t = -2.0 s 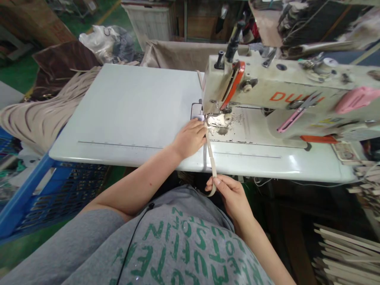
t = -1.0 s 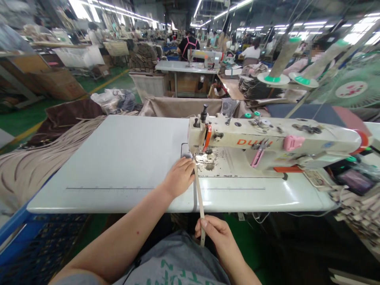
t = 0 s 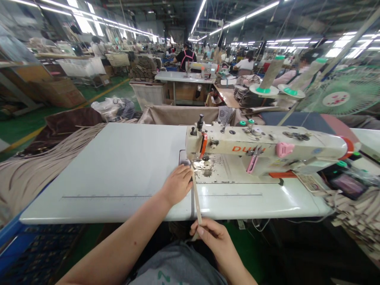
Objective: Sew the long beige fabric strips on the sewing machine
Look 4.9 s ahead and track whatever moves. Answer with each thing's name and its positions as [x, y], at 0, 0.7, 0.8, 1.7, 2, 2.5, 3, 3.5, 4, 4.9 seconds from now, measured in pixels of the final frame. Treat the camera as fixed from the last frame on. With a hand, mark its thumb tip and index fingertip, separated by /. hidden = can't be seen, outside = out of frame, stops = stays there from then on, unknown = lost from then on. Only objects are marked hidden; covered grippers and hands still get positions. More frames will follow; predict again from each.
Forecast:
long beige fabric strip: [197, 199] [197, 201] [197, 201] [197, 202] [198, 201] [193, 206] [192, 207] [197, 205] [198, 202] [199, 193]
right hand: [196, 227]/[193, 231] [198, 225]/[194, 233] [198, 225]/[193, 235] [197, 225]/[193, 237] [196, 228]/[194, 241] [190, 234]/[189, 247] [186, 237]/[186, 248] [192, 233]/[191, 244] [195, 232]/[194, 244] [197, 199]/[196, 205]

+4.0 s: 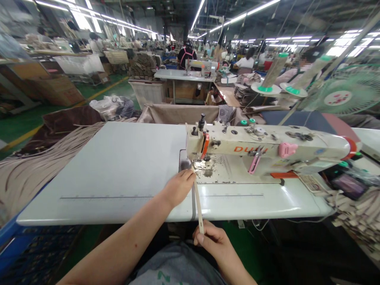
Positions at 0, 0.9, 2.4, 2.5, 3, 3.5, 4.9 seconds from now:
long beige fabric strip: [198, 203] [199, 194] [198, 190] [200, 195] [197, 204] stops
left hand: [193, 180]/[196, 178] [195, 180]/[197, 176] [189, 179]/[196, 174] [187, 178]/[195, 174] [184, 179]/[194, 173] [183, 179]/[194, 169] [186, 180]/[195, 172]
right hand: [196, 233]/[195, 245] [198, 200]/[197, 206] [198, 199]/[195, 207] [198, 207]/[195, 217] [197, 240]/[194, 260] [197, 242]/[194, 261] [196, 244]/[191, 258]

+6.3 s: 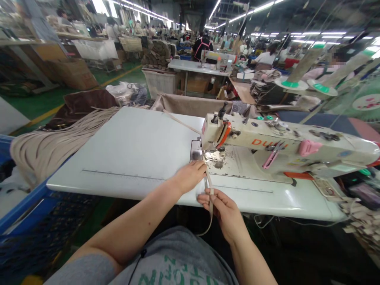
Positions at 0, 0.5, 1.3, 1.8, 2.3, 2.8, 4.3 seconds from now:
long beige fabric strip: [210, 182] [208, 191] [209, 191] [208, 193] [208, 192] [209, 194] [207, 190]
left hand: [204, 173]/[206, 171] [203, 173]/[206, 169] [202, 171]/[207, 161] [204, 173]/[208, 170] [204, 173]/[205, 172] stops
right hand: [211, 192]/[205, 191] [211, 210]/[204, 220] [209, 216]/[202, 228] [207, 220]/[205, 230] [211, 214]/[204, 224] [213, 218]/[207, 236] [209, 214]/[202, 216]

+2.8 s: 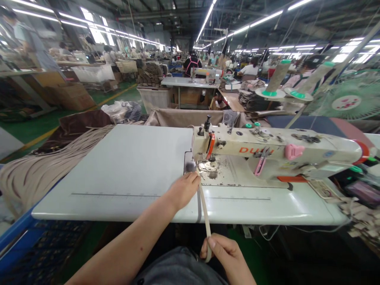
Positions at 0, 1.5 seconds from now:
right hand: [208, 235]/[203, 256] [204, 231]/[198, 233]

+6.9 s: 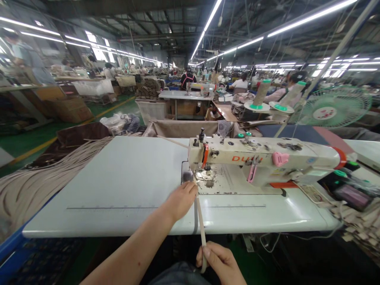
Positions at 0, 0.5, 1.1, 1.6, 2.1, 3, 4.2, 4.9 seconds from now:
right hand: [203, 246]/[198, 265] [201, 248]/[198, 269] [202, 254]/[199, 270] [201, 245]/[197, 248] [202, 246]/[199, 263] [201, 248]/[198, 269] [202, 247]/[197, 260] [202, 247]/[197, 264]

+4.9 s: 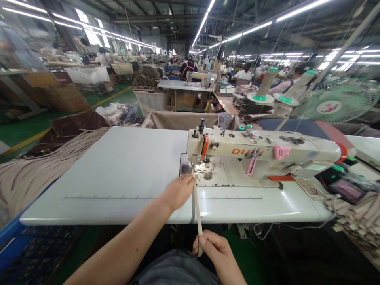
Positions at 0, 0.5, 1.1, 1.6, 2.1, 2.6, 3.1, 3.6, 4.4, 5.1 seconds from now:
right hand: [199, 235]/[194, 250] [199, 237]/[195, 253] [200, 235]/[196, 239] [200, 235]/[195, 245] [200, 235]/[195, 249] [198, 236]/[194, 251] [198, 239]/[195, 255] [197, 231]/[193, 227] [202, 244]/[198, 259] [200, 245]/[196, 263]

